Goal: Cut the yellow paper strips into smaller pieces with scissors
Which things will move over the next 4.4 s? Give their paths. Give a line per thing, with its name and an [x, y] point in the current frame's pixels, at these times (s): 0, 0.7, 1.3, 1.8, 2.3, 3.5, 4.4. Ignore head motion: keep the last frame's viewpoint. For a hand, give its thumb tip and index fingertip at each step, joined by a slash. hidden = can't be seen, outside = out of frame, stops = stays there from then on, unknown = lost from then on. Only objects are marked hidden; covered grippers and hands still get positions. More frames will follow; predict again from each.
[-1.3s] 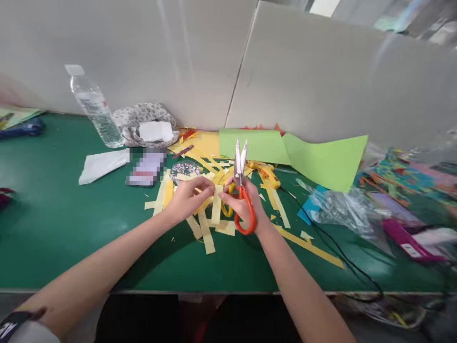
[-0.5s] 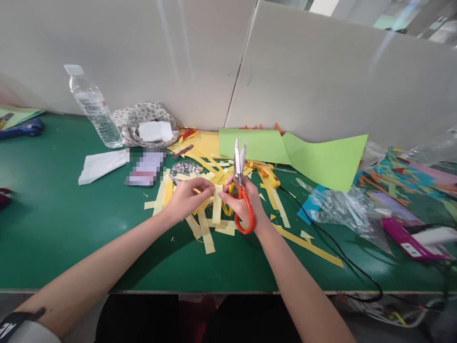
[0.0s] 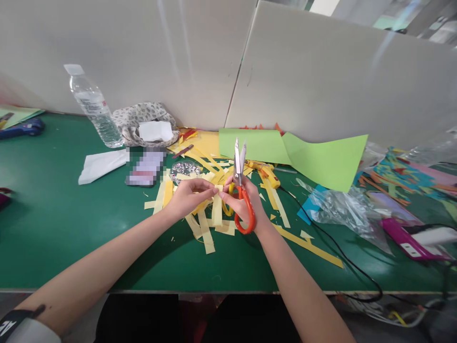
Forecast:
scissors with orange and yellow handles: [240, 186] [241, 186] [243, 185] [245, 184] [245, 184] [245, 184] [258, 180]
pale yellow paper strip: [217, 206] [219, 205] [219, 201] [220, 200] [219, 200] [220, 199] [229, 190]
left hand: [218, 189]/[215, 192] [216, 187]/[216, 192] [220, 195]/[215, 187] [222, 200]/[216, 185] [222, 199]/[215, 188] [215, 194]/[219, 182] [223, 209]/[222, 189]
right hand: [219, 194]/[227, 185] [219, 193]/[228, 184] [222, 189]/[231, 182] [223, 188]/[233, 181] [222, 189]/[233, 182] [223, 188]/[232, 182] [235, 178]/[246, 173]

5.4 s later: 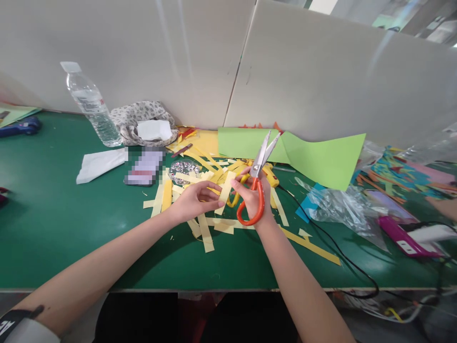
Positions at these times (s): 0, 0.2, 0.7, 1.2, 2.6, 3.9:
scissors with orange and yellow handles: [254, 179] [247, 182] [245, 183] [244, 184] [222, 194] [223, 194]
pale yellow paper strip: [226, 191] [220, 198] [219, 200] [217, 202] [210, 188] [210, 186]
left hand: [224, 205]/[221, 192] [222, 207]/[217, 196] [222, 195]/[218, 194] [221, 195]/[217, 194] [207, 175]/[204, 177] [207, 175]/[205, 178]
right hand: [231, 180]/[242, 175] [225, 184]/[235, 178] [222, 186]/[232, 180] [220, 188]/[230, 180] [203, 201]/[218, 188] [205, 200]/[220, 191]

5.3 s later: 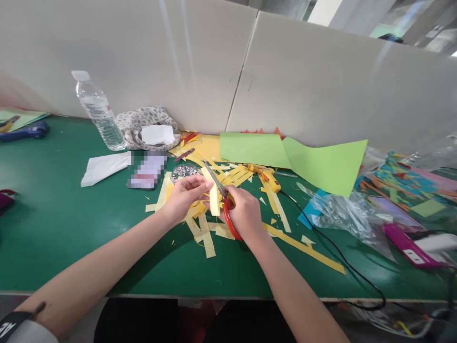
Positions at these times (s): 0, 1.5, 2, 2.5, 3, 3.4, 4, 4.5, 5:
scissors with orange and yellow handles: [225, 198] [247, 187] [248, 187] [269, 178] [262, 193] [264, 218] [263, 219] [266, 222] [279, 186]
pale yellow paper strip: [213, 193] [217, 193] [219, 190] [231, 199] stops
long golden yellow paper strip: [307, 250] [307, 250] [307, 250] [307, 250] [307, 250] [307, 250] [307, 250] [340, 286] [270, 177]
left hand: [212, 183]/[213, 185] [214, 184]/[212, 185] [210, 186]/[208, 174] [219, 216]/[231, 217] [222, 219]/[227, 216] [220, 214]/[224, 216] [218, 213]/[218, 217] [218, 215]/[218, 218] [222, 210]/[223, 214]
right hand: [217, 203]/[220, 195] [233, 184]/[237, 183] [232, 185]/[237, 183] [262, 179]/[265, 171] [264, 195]/[262, 191] [274, 220]/[269, 218] [270, 218]/[268, 218] [272, 220]/[270, 221] [271, 183]/[272, 177]

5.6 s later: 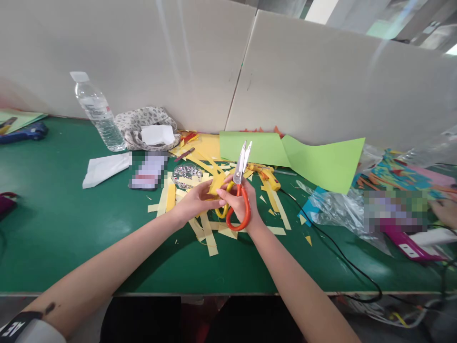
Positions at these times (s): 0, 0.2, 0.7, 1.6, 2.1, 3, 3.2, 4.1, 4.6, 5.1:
scissors with orange and yellow handles: [238, 186] [239, 186] [241, 185] [246, 183] [250, 182] [245, 183] [245, 183] [245, 184] [255, 181] [260, 180]
long golden yellow paper strip: [217, 184] [217, 178] [214, 180] [222, 187] [223, 191] [219, 198] [219, 198] [220, 198] [228, 190] [230, 190]
left hand: [225, 202]/[221, 183] [223, 201]/[215, 178] [218, 194]/[211, 177] [221, 190]/[214, 194] [222, 194]/[213, 202] [222, 195]/[216, 198] [222, 196]/[216, 197] [222, 200]/[218, 197] [225, 206]/[220, 198] [225, 203]/[219, 198]
right hand: [219, 190]/[226, 182] [219, 190]/[226, 183] [221, 188]/[228, 181] [227, 180]/[236, 177] [231, 179]/[240, 176] [225, 185]/[235, 180] [225, 184]/[235, 181] [225, 185]/[235, 180] [234, 178]/[245, 175] [239, 176]/[250, 174]

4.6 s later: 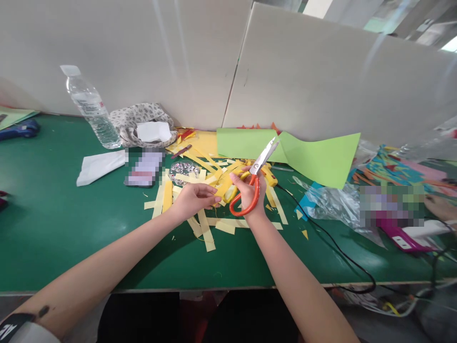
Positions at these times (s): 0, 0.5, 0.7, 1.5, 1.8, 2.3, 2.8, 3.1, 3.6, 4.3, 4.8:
scissors with orange and yellow handles: [252, 176] [257, 175] [257, 175] [258, 175] [244, 177] [242, 182] [239, 184] [241, 182] [245, 180] [246, 184] [227, 189]
long golden yellow paper strip: [225, 184] [227, 183] [226, 182] [227, 183] [217, 197] [211, 184] [210, 182] [216, 189] [221, 193] [213, 183] [206, 177]
left hand: [223, 202]/[218, 194] [222, 198]/[217, 194] [222, 197]/[216, 192] [216, 196]/[218, 190] [220, 197]/[218, 196] [214, 182]/[211, 185] [213, 181]/[212, 184] [219, 188]/[215, 192] [223, 201]/[219, 196] [217, 184]/[213, 185] [206, 173]/[204, 176]
right hand: [231, 174]/[243, 171] [237, 171]/[247, 170] [236, 171]/[247, 169] [239, 171]/[249, 169] [223, 180]/[233, 173] [222, 183]/[231, 176] [221, 188]/[228, 179] [221, 184]/[231, 177] [227, 179]/[236, 174] [222, 185]/[233, 176] [211, 196]/[218, 188]

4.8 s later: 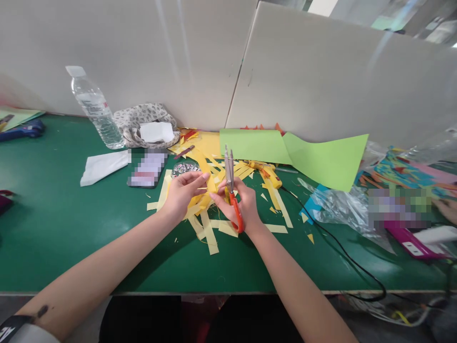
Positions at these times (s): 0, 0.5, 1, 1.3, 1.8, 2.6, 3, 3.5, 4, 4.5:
long golden yellow paper strip: [209, 178] [210, 179] [211, 180] [211, 180] [209, 178] [212, 185] [213, 185] [211, 182] [213, 187] [213, 186]
right hand: [215, 197]/[222, 190] [218, 192]/[221, 187] [220, 191]/[222, 184] [220, 191]/[222, 185] [219, 189]/[226, 184] [206, 199]/[219, 187] [210, 195]/[222, 191] [210, 193]/[222, 183] [209, 196]/[219, 182] [207, 198]/[221, 192]

